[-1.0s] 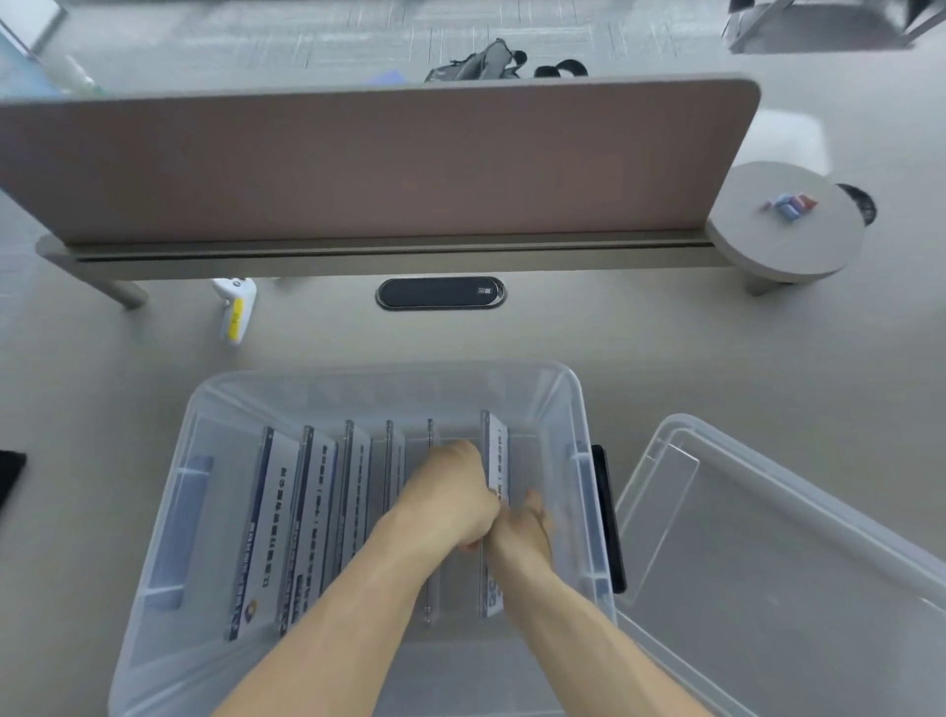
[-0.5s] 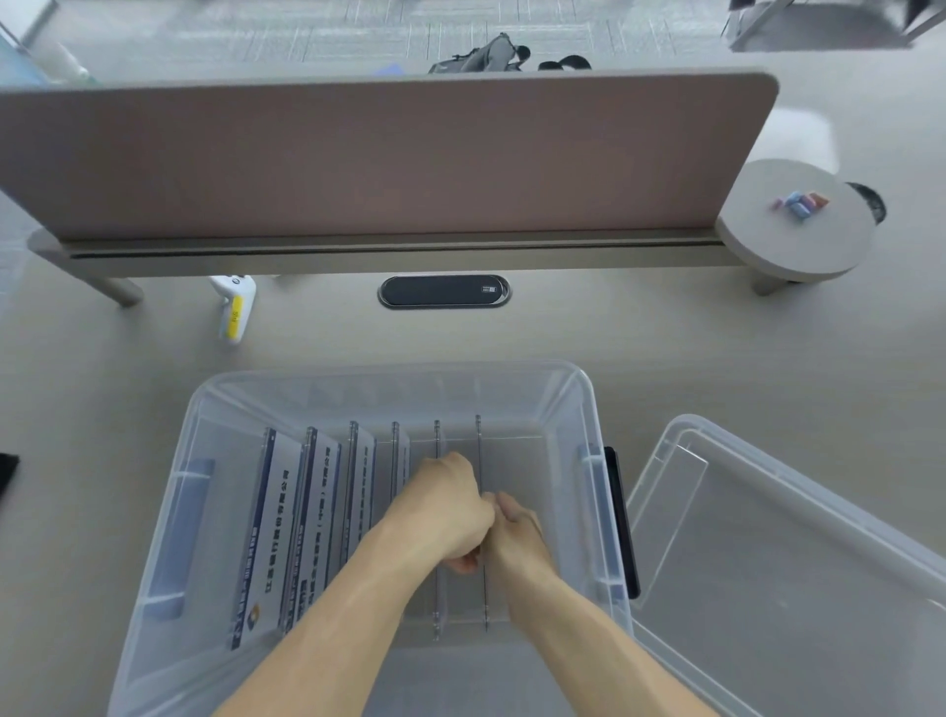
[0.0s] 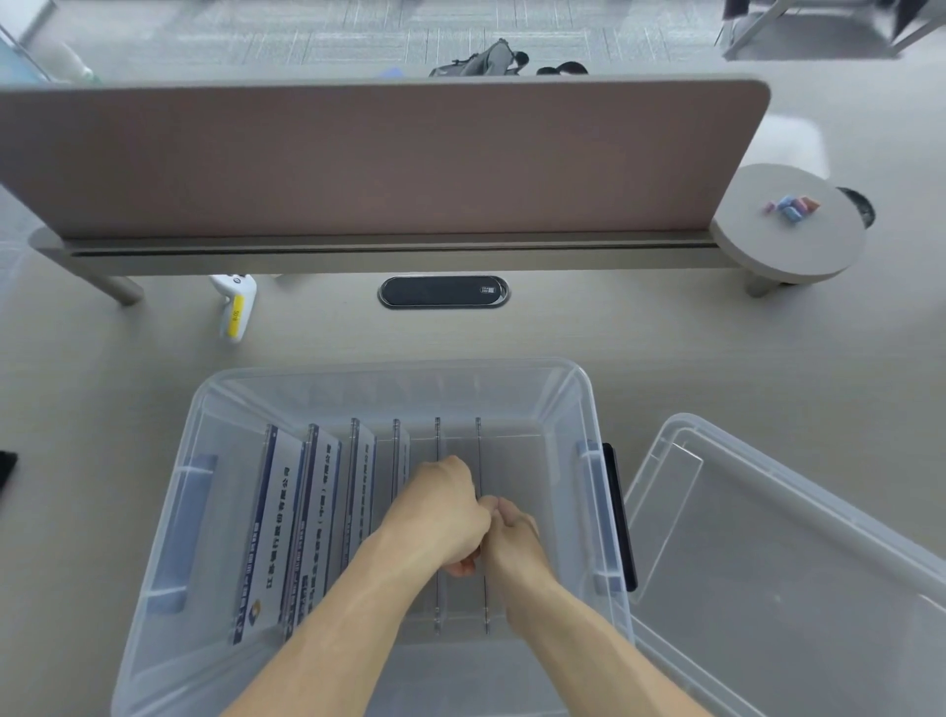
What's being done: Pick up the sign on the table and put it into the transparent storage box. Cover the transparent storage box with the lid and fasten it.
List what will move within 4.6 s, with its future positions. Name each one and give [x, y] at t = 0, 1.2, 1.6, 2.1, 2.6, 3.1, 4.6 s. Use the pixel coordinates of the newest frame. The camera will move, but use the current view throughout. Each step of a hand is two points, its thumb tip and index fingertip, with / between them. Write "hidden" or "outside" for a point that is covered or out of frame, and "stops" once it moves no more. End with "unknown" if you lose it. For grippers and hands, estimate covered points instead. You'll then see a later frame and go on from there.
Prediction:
transparent plastic box lid: [798, 591] [798, 591] [798, 591] [798, 591] [813, 619] [893, 578] outside
left hand: [486, 493]/[466, 522] [362, 367]/[344, 347] [934, 440]/[777, 283] [868, 424]/[766, 440] [715, 457]/[626, 457] [724, 441]/[722, 447] [389, 474]/[404, 346]
right hand: [485, 517]/[478, 519] [404, 360]/[440, 329] outside/[933, 351] outside outside outside outside

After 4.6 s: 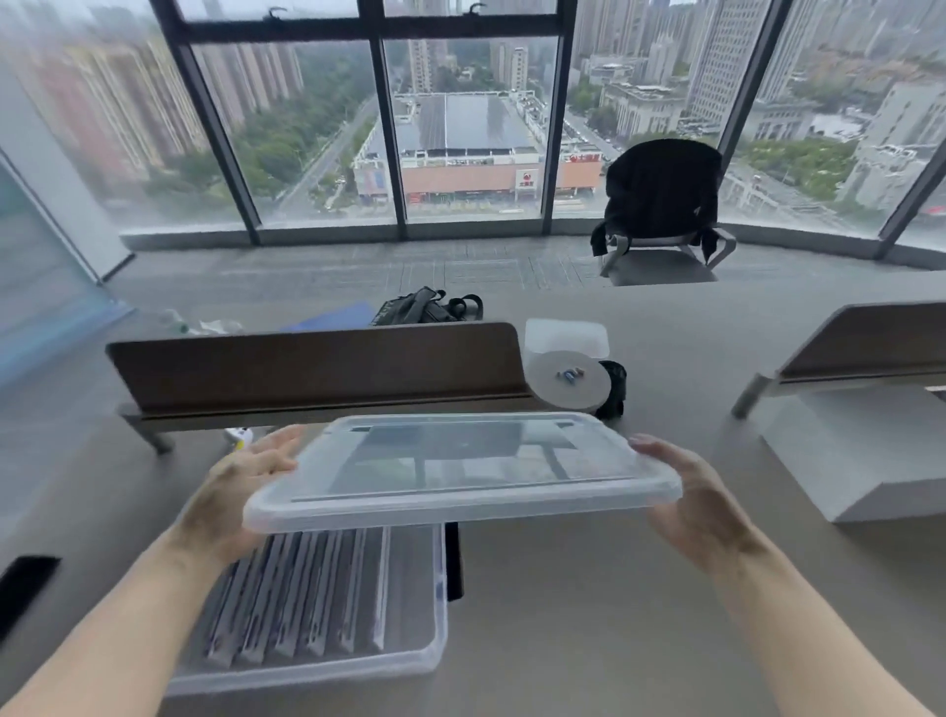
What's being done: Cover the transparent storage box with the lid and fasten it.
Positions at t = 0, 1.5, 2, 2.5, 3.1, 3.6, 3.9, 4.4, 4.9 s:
transparent plastic box lid: [461, 466] [293, 554] [294, 568] [304, 568] stops
left hand: [292, 463]/[306, 429] [178, 545]/[179, 538] [177, 562]/[175, 553] [187, 563]/[175, 551] [190, 565]/[182, 560] [189, 565]/[183, 562] [184, 561]/[180, 566] [190, 556]/[170, 573] [281, 541]/[271, 487]
right hand: [623, 447]/[606, 445] [416, 525]/[420, 527] [422, 544]/[417, 541] [421, 545]/[445, 520] [419, 547]/[430, 555] [423, 543]/[433, 558] [424, 543]/[434, 560] [402, 541]/[444, 528] [293, 549]/[324, 491]

